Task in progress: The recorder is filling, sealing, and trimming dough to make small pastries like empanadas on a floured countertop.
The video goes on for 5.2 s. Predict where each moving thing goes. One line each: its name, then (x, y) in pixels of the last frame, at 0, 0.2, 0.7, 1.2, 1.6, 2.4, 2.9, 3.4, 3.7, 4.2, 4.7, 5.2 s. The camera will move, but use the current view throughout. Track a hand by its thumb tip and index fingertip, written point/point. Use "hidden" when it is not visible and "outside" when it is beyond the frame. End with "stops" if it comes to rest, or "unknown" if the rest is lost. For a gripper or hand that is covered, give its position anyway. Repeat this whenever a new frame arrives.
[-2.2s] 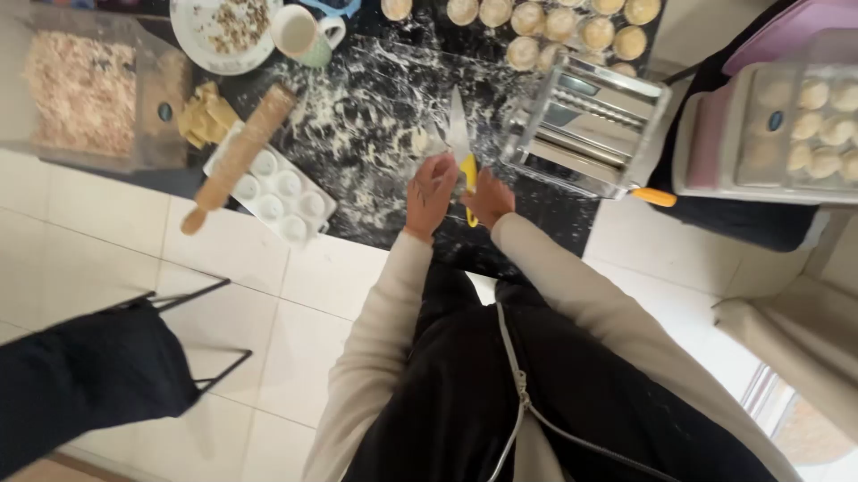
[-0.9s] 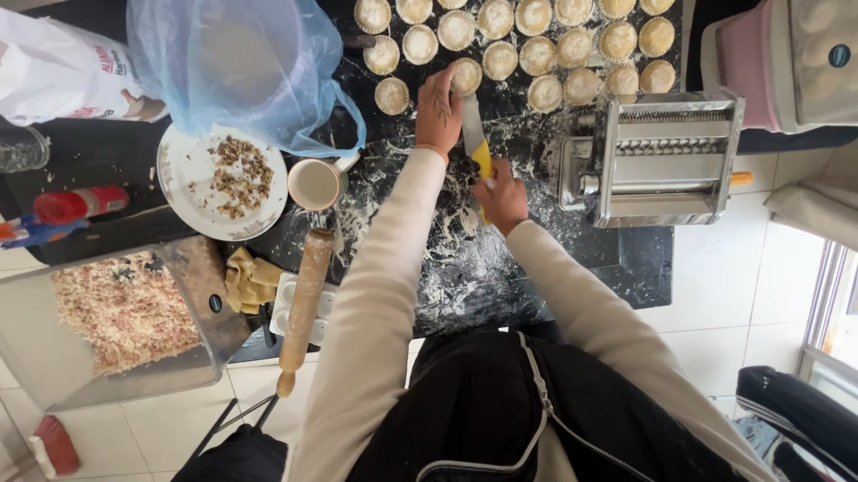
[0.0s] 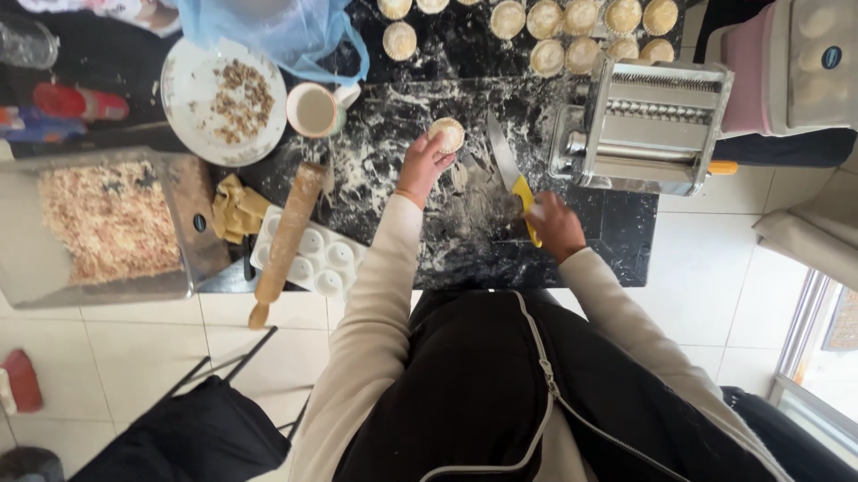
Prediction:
yellow-handled knife: (516, 178) (460, 161) stops
small round pastry: (446, 135) (455, 143) (468, 163) (466, 169) (466, 168) (462, 176) (461, 172) (448, 191) (451, 195) (451, 195) (447, 191) (526, 150)
crumpled white napkin: (536, 212) (527, 196) (499, 145) (474, 167) (498, 161) (470, 173) (489, 171) (492, 180) (481, 173) (454, 195) (478, 198) (567, 154)
left hand: (438, 135)/(444, 129) (435, 141)/(449, 136) (454, 158)/(470, 153) (454, 157)/(472, 155) (450, 160)/(466, 156) (439, 164)/(463, 161) (440, 165)/(462, 162) (433, 164)/(453, 165) (428, 161)/(467, 147) (433, 161)/(466, 143) (431, 158)/(460, 142) (497, 124)/(521, 124)
right hand: (524, 213)/(538, 198) (518, 200)/(523, 181) (494, 141)/(498, 133) (475, 171)/(478, 155) (494, 160)/(498, 146) (480, 175)/(477, 162) (493, 174)/(491, 161) (492, 189)/(495, 174) (480, 175)/(488, 163) (456, 199)/(455, 185) (474, 209)/(479, 190) (570, 151)/(545, 134)

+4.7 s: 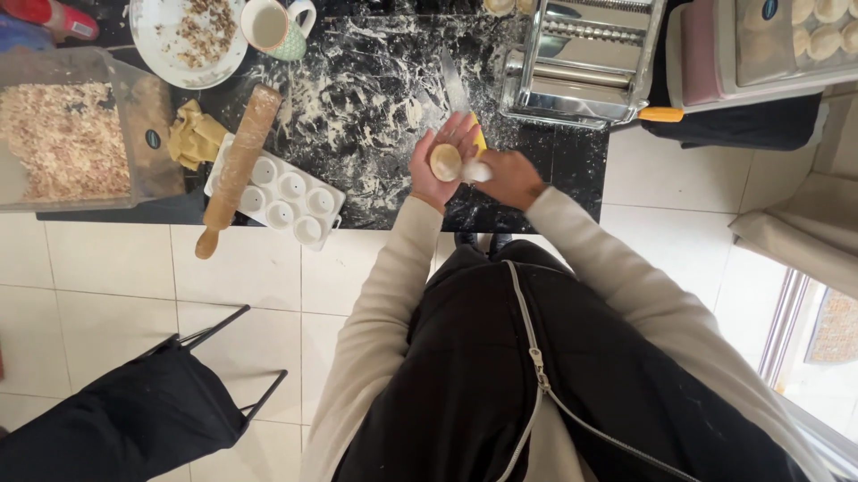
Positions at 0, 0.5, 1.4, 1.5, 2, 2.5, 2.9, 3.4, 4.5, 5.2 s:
small round pastry: (445, 162) (524, 119) outside outside outside outside outside outside outside hidden
crumpled white napkin: (476, 170) (559, 120) outside outside outside (662, 140) (474, 167) (436, 223) stops
left hand: (429, 129)/(459, 114) (498, 94)/(523, 96) outside outside/(856, 76) outside (710, 124)/(704, 109) (478, 169)/(456, 163) (773, 8)/outside outside (839, 36)/outside
right hand: (472, 183)/(477, 164) (573, 118)/(548, 100) outside outside outside (707, 136)/(696, 134) (646, 139)/(642, 128) outside outside outside

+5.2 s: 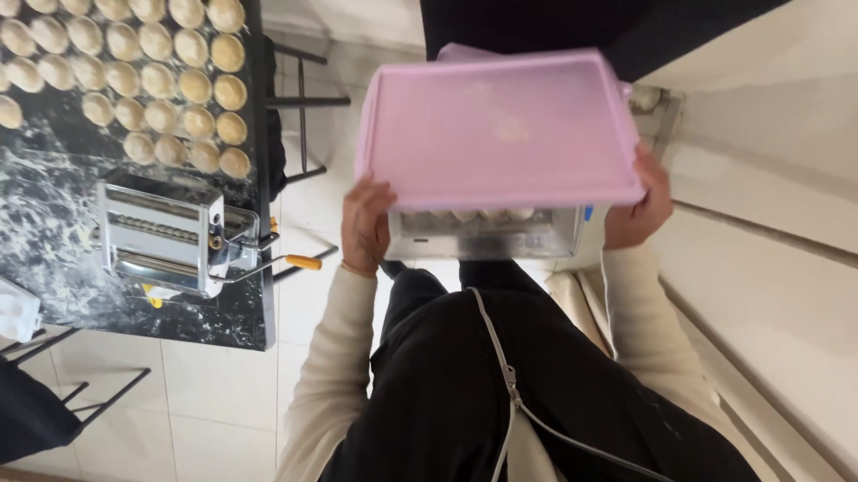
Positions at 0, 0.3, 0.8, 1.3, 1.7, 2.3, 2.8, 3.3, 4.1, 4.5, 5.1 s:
lilac plastic lid: (499, 131) (476, 181) (465, 207) (441, 229) (427, 270) (289, 444) outside outside outside outside outside
clear plastic container of pastries: (485, 230) (480, 237) (473, 247) (467, 256) hidden hidden hidden hidden hidden hidden hidden
left hand: (381, 203)/(393, 199) (390, 262)/(396, 259) (368, 237)/(359, 231) (356, 261)/(355, 251) (347, 302)/(343, 295) outside/(243, 478) outside outside outside outside (44, 479)/(40, 473)
right hand: (633, 173)/(635, 160) (581, 236)/(582, 231) (567, 214)/(582, 203) (534, 225)/(536, 216) (546, 256)/(548, 246) (433, 363)/(433, 344) (213, 447)/(210, 436) (76, 460)/(76, 453) (31, 434)/(32, 417) (36, 421)/(22, 411) (132, 418)/(130, 401)

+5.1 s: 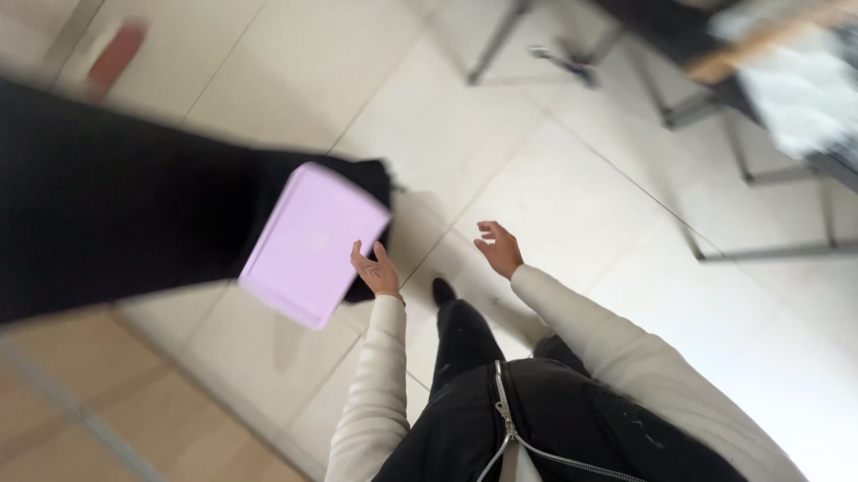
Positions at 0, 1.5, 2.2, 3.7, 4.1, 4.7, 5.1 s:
white plastic lid: (835, 195) (835, 195) outside outside stops
left hand: (374, 243)/(356, 240) outside outside outside outside outside outside
right hand: (474, 239)/(479, 223) outside outside outside outside outside outside

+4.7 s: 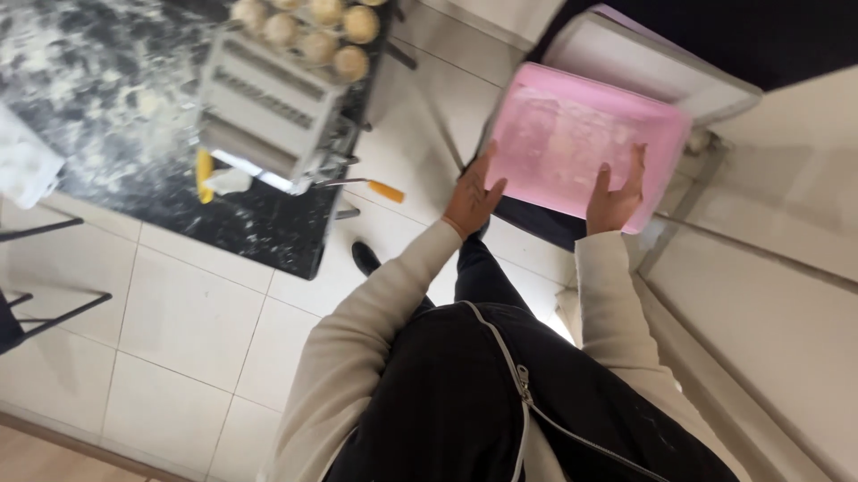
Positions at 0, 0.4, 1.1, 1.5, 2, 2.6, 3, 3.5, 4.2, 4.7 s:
yellow-handled knife: (204, 155) (204, 155) (140, 119) (66, 45) outside outside outside outside stops
small round pastry: outside outside outside outside outside outside (106, 5) (125, 95) (154, 132) (135, 143)
crumpled white napkin: (229, 181) (229, 181) (229, 181) (229, 181) (229, 181) (229, 181) (229, 181) (228, 150) (107, 142) (119, 139)
left hand: (504, 182)/(492, 143) (306, 227)/(293, 190) (95, 164)/(82, 139) outside outside outside (99, 3)/outside (122, 91)/(155, 87) (153, 137)/(178, 122) (143, 155)/(171, 128)
right hand: (609, 167)/(640, 144) (335, 192)/(339, 191) (183, 146)/(184, 111) (180, 89)/(188, 68) (125, 16)/outside (122, 21)/(129, 1) (136, 89)/(137, 63) (195, 169)/(186, 135) (113, 147)/(90, 118) (126, 115)/(107, 114)

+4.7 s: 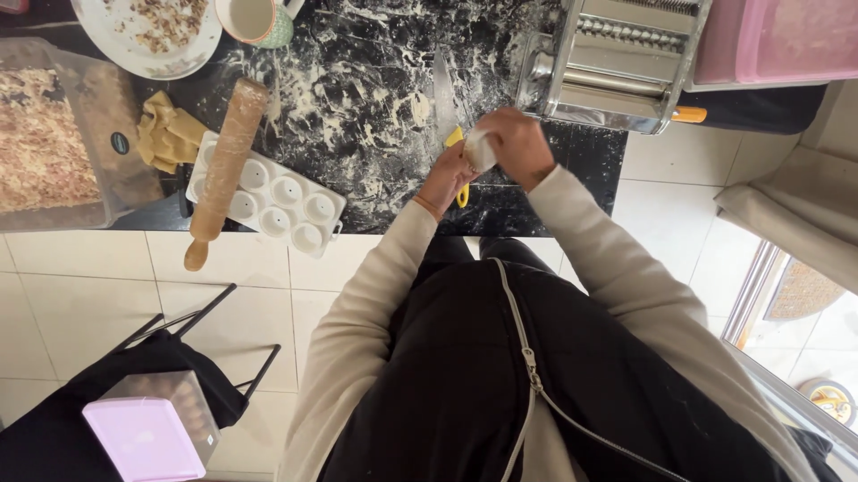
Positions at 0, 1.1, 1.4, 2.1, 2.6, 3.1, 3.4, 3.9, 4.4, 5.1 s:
yellow-handled knife: (452, 129) (452, 129) (452, 129) (452, 129) (452, 129) (452, 129) (452, 115) (517, 146) outside outside
small round pastry: (472, 155) (442, 159) (454, 166) (456, 164) (457, 167) (456, 154) (442, 153) (429, 140) (729, 80) (756, 54)
crumpled white napkin: (480, 150) (454, 147) (476, 140) (478, 133) (461, 163) (495, 160) (506, 165) (528, 175) (753, 159) outside
left hand: (471, 167)/(484, 137) (417, 130)/(450, 110) (436, 127)/(474, 115) (438, 130)/(475, 121) (439, 120)/(483, 118) (451, 134)/(460, 134) (438, 151)/(447, 140) (422, 144)/(423, 125) (703, 89)/(696, 63) (751, 54)/(740, 52)
right hand: (491, 124)/(478, 127) (465, 156)/(465, 120) (495, 150)/(485, 128) (482, 142)/(482, 122) (460, 166)/(454, 155) (505, 153)/(494, 144) (455, 146)/(479, 137) (510, 179)/(524, 167) (720, 161)/(731, 153) outside

